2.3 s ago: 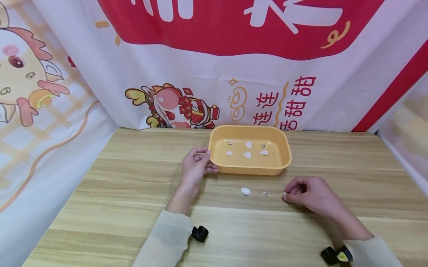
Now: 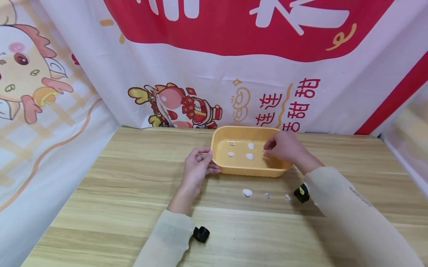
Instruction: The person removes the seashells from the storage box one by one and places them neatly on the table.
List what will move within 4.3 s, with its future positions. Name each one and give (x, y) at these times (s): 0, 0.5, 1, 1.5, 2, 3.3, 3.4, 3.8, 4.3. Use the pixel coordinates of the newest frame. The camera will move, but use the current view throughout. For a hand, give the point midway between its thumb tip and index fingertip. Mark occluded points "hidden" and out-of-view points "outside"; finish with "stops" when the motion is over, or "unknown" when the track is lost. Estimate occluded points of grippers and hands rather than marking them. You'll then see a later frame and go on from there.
white seashell: (265, 154) (264, 154) (261, 154) (258, 145) (260, 141) (267, 172) (264, 178) (253, 198) (248, 208)
right hand: (261, 153) (263, 155) (259, 155) (255, 147) (258, 143) (264, 173) (262, 180) (251, 201) (244, 208)

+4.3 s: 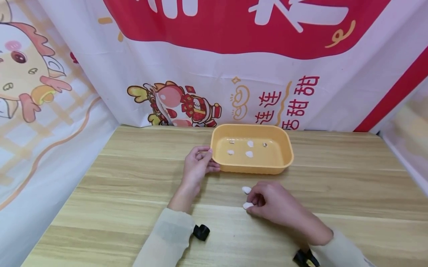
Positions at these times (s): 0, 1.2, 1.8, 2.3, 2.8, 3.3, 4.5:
right hand: (244, 206) (244, 207) (244, 203) (246, 195) (247, 185) (254, 167) (247, 153)

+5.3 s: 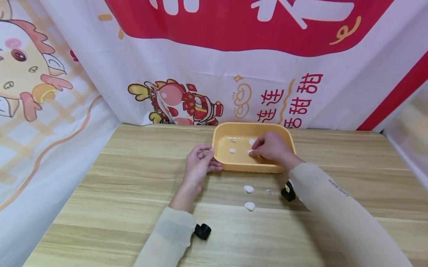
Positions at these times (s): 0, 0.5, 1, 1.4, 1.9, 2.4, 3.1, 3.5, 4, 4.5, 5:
white seashell: (250, 152) (250, 152) (248, 152) (249, 149) (254, 148) (260, 153) (269, 181) (269, 195) (270, 204) stops
right hand: (248, 153) (247, 153) (246, 153) (248, 149) (252, 148) (258, 154) (266, 180) (266, 194) (267, 205) stops

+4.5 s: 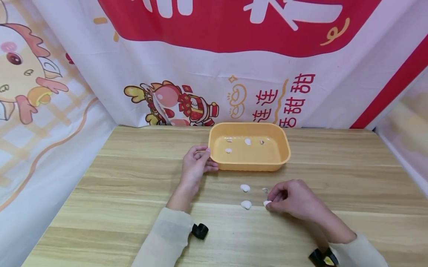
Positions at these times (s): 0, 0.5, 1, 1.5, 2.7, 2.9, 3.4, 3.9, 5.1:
right hand: (264, 204) (263, 204) (264, 199) (270, 184) (272, 180) (267, 173) (244, 150) (232, 145) (224, 150)

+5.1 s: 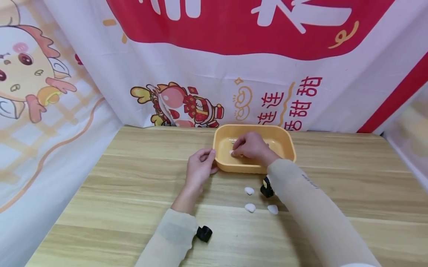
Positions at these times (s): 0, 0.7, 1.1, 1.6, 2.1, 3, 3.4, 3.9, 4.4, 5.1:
white seashell: (233, 153) (232, 153) (231, 151) (234, 144) (242, 145) (271, 180) (287, 198) (292, 209) stops
right hand: (229, 151) (229, 154) (228, 152) (232, 145) (240, 146) (268, 181) (285, 199) (288, 210) stops

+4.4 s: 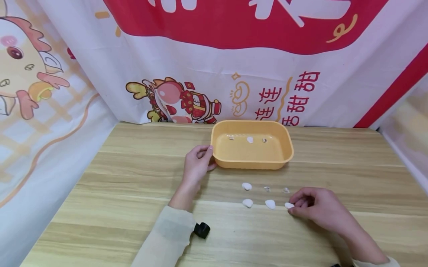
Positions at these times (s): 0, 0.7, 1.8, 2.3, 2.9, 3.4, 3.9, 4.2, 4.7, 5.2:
right hand: (285, 207) (285, 207) (292, 190) (294, 163) (269, 139) (260, 136) (260, 141) stops

